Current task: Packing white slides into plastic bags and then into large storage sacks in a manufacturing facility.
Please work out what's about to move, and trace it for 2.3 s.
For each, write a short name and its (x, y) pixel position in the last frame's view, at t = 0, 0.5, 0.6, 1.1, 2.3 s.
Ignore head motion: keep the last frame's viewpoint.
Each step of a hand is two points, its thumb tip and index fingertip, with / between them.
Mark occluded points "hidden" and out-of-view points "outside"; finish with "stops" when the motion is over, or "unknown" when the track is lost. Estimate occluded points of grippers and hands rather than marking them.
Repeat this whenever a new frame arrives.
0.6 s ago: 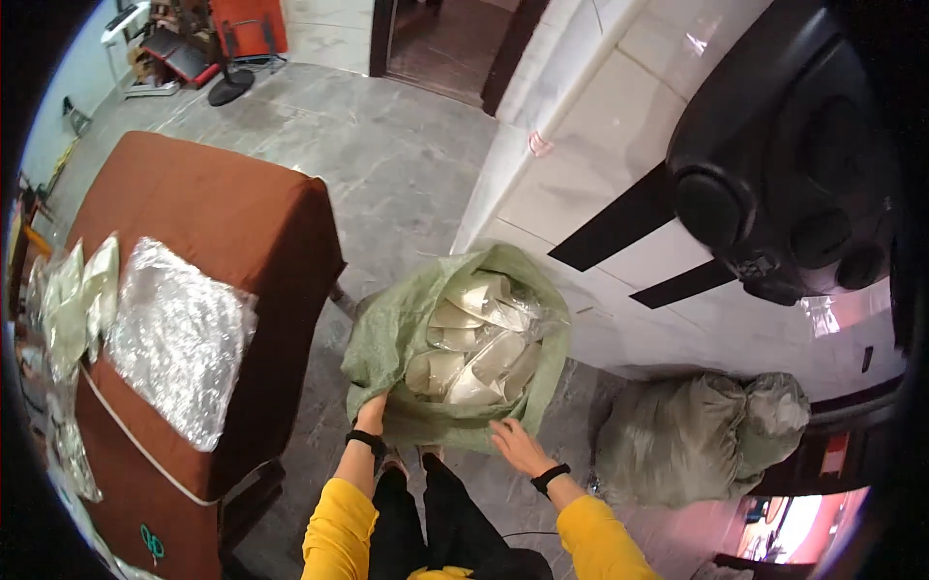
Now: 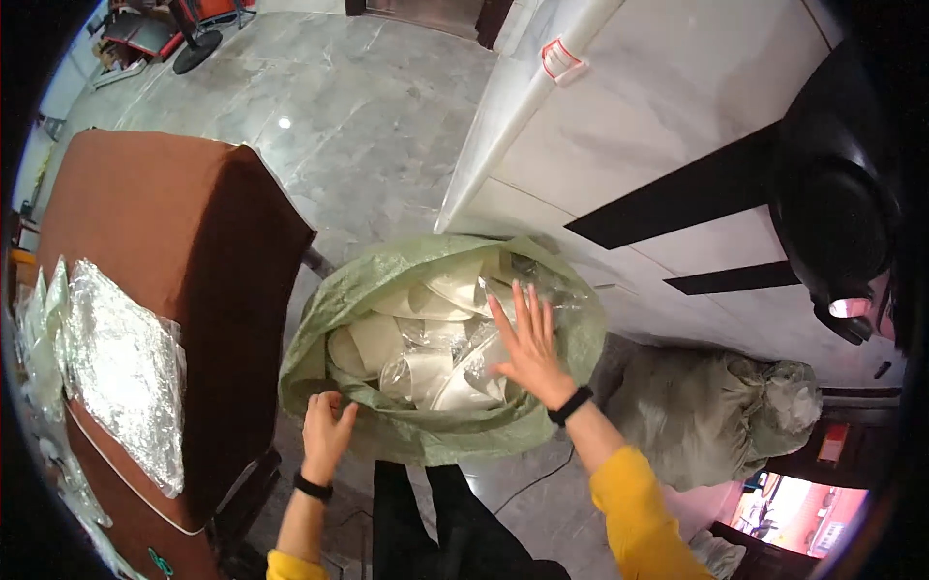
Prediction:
large green woven sack: (441, 348) (441, 345) (443, 352) (423, 350) (421, 344)
left hand: (344, 402)/(334, 395) (404, 378)/(376, 320) (410, 388)/(395, 330) (400, 377)/(406, 323) (391, 339)/(363, 313)
right hand: (492, 364)/(489, 305) (506, 347)/(510, 299) (511, 349)/(509, 315) (492, 352)/(489, 309) (488, 352)/(488, 329)

